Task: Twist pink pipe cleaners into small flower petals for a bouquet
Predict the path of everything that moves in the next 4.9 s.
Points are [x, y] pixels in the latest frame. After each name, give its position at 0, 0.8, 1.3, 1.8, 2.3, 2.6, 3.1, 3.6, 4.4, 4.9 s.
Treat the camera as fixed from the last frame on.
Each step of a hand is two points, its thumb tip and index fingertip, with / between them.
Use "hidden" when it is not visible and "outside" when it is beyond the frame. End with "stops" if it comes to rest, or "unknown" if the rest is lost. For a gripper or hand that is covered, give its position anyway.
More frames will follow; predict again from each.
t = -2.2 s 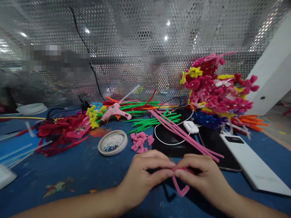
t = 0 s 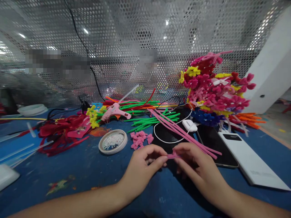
pink pipe cleaner: [172, 156] [172, 160] [170, 162] [173, 161] [172, 160] [171, 162] [171, 158] [172, 158] [173, 176] [173, 175]
left hand: [168, 158]/[167, 158] [168, 161]/[163, 155] [163, 165]/[163, 162] [171, 162]/[172, 166] [170, 163]/[170, 168] [173, 169]/[173, 168] [173, 165]/[171, 168] [173, 165]/[175, 167] [168, 175]/[173, 175] [168, 173]/[172, 176]
right hand: [177, 159]/[173, 152] [172, 165]/[172, 161] [171, 167]/[174, 165] [173, 165]/[177, 167] [178, 169]/[173, 166] [177, 168]/[172, 163] [179, 166]/[172, 158] [179, 165]/[172, 158] [175, 170]/[176, 179] [180, 178]/[175, 181]

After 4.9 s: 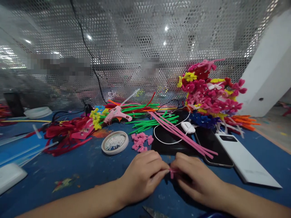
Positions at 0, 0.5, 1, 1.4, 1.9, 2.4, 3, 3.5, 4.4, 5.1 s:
pink pipe cleaner: [172, 173] [176, 191] [176, 185] [172, 171] [168, 167] [164, 166] [164, 154] [163, 150] [162, 158] [168, 166]
left hand: [167, 171]/[170, 173] [171, 188]/[172, 188] [172, 187]/[171, 186] [168, 172]/[170, 174] [167, 168]/[169, 170] [164, 151]/[159, 153] [160, 145]/[157, 148] [160, 144]/[157, 147] [162, 147]/[158, 150] [173, 164]/[167, 163]
right hand: [178, 176]/[173, 178] [173, 194]/[179, 193] [170, 194]/[189, 196] [172, 172]/[180, 184] [171, 171]/[170, 178] [173, 187]/[184, 199] [175, 164]/[176, 162] [181, 157]/[175, 153] [175, 171]/[177, 181] [168, 159]/[171, 168]

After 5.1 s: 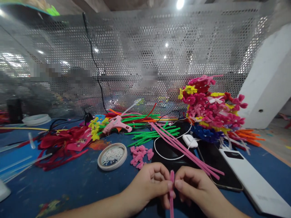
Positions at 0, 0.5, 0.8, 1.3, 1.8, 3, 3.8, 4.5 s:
pink pipe cleaner: [172, 189] [178, 194] [176, 190] [177, 189] [173, 185] [176, 191] [171, 183] [170, 182]
left hand: [177, 187]/[170, 184] [184, 196]/[172, 188] [181, 191]/[173, 188] [177, 183]/[174, 185] [176, 176]/[171, 177] [178, 184]/[173, 186] [174, 173]/[171, 178] [173, 172]/[170, 178]
right hand: [172, 180]/[175, 190] [169, 188]/[176, 187] [171, 189]/[176, 187] [172, 178]/[172, 178] [174, 179]/[175, 180] [175, 180]/[178, 186] [176, 176]/[175, 172] [179, 178]/[174, 176]

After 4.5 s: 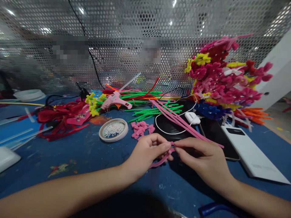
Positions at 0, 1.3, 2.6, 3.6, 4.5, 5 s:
pink pipe cleaner: [169, 153] [173, 160] [172, 150] [174, 157] [175, 163] [177, 167]
left hand: [173, 144]/[169, 149] [174, 157]/[162, 143] [172, 151]/[161, 145] [175, 156]/[161, 148] [176, 169]/[161, 153] [178, 177]/[164, 157]
right hand: [178, 149]/[174, 148] [176, 150]/[183, 148] [173, 153]/[183, 168] [173, 164]/[174, 152] [176, 148]/[173, 149] [178, 144]/[175, 146]

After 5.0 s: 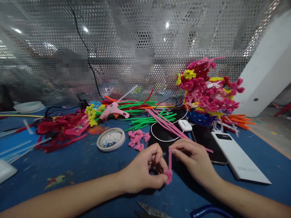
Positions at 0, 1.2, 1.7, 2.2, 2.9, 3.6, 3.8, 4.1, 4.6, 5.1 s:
pink pipe cleaner: [169, 172] [164, 164] [165, 166] [167, 169] [168, 168] [172, 174] [172, 172] [169, 167] [166, 172] hidden
left hand: [170, 181]/[158, 163] [171, 165]/[164, 165] [172, 169]/[164, 168] [171, 173]/[176, 167] [167, 166]/[169, 167] [168, 172]/[168, 172] [168, 172]/[168, 172] [165, 166]/[166, 167] [172, 172]/[165, 182] [168, 203]/[174, 201]
right hand: [171, 150]/[169, 152] [171, 161]/[166, 159] [172, 164]/[166, 163] [168, 166]/[174, 173] [166, 178]/[165, 175] [169, 163]/[170, 175] [170, 167]/[173, 179] [170, 168]/[172, 178] [178, 182]/[181, 192] [184, 201]/[191, 210]

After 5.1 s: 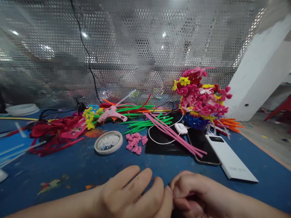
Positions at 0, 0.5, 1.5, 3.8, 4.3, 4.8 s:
pink pipe cleaner: hidden hidden [169, 198] [164, 191] [166, 200] [140, 152]
left hand: [165, 200]/[170, 199] [164, 193]/[158, 205] [165, 195]/[156, 208] [162, 194]/[165, 194] [164, 203]/[168, 202] [143, 151]/[144, 151]
right hand: [179, 197]/[186, 205] [175, 201]/[184, 210] [174, 201]/[183, 213] unknown

